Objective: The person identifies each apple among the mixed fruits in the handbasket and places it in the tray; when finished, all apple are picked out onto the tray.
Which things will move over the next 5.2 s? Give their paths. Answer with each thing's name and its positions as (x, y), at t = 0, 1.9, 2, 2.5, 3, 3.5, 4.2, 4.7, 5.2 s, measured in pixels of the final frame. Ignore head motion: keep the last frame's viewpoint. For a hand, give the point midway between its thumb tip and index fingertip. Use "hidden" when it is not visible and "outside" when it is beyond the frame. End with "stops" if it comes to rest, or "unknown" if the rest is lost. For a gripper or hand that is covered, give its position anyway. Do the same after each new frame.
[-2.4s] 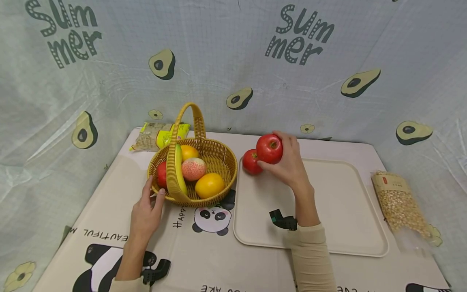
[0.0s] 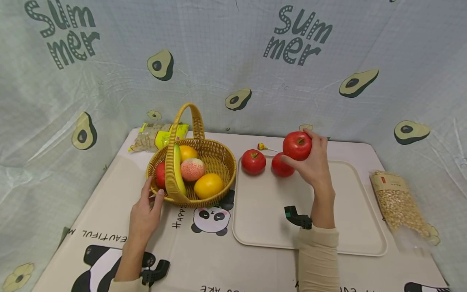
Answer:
red apple: (297, 146) (316, 166) stops
right hand: (291, 142) (315, 161) (316, 160) (311, 144) (284, 136) (247, 134) (209, 143) (185, 153) (175, 159)

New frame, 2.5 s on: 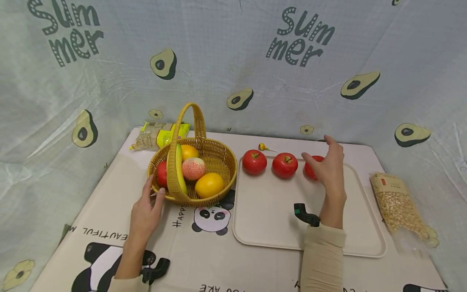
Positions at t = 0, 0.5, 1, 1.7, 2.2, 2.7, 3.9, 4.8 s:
yellow-green banana: (180, 168) (180, 168) (180, 168) (180, 168) (180, 168) (180, 168) (172, 166) (187, 159)
right hand: (313, 145) (286, 136) (248, 134) (210, 142) (186, 153) (176, 158) (174, 164) (182, 140)

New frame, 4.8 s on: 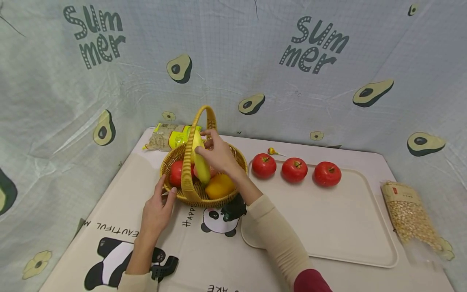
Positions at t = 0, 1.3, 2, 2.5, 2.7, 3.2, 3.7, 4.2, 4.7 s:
yellow-green banana: (200, 160) (214, 153) (216, 161) stops
right hand: (195, 141) (209, 147) (207, 144) (190, 153) (185, 158) (172, 167) (174, 171) (173, 175) (171, 170)

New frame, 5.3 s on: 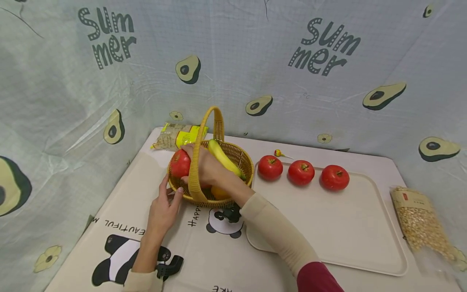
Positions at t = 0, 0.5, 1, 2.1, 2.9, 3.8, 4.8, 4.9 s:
red apple: (181, 164) (195, 161) (207, 163) (233, 171) (258, 172) (292, 167) (334, 167) (336, 168)
right hand: (179, 162) (193, 162) (201, 161) (228, 169) (252, 172) (285, 165) (328, 162) (331, 162)

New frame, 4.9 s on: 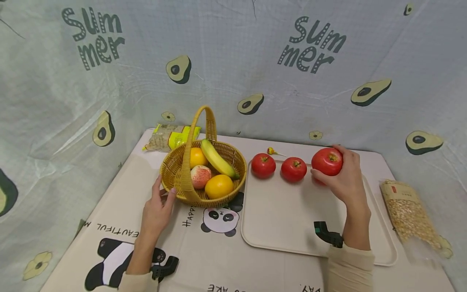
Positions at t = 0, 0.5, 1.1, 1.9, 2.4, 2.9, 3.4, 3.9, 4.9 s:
red apple: (327, 163) (336, 171) (337, 188) (352, 187) (355, 180) (355, 176) stops
left hand: (164, 182) (164, 181) (164, 181) (164, 181) (164, 181) (164, 181) (164, 181) (164, 181) (160, 172)
right hand: (322, 158) (330, 167) (332, 184) (348, 184) (352, 178) (352, 173) (350, 172) (350, 174) (363, 169)

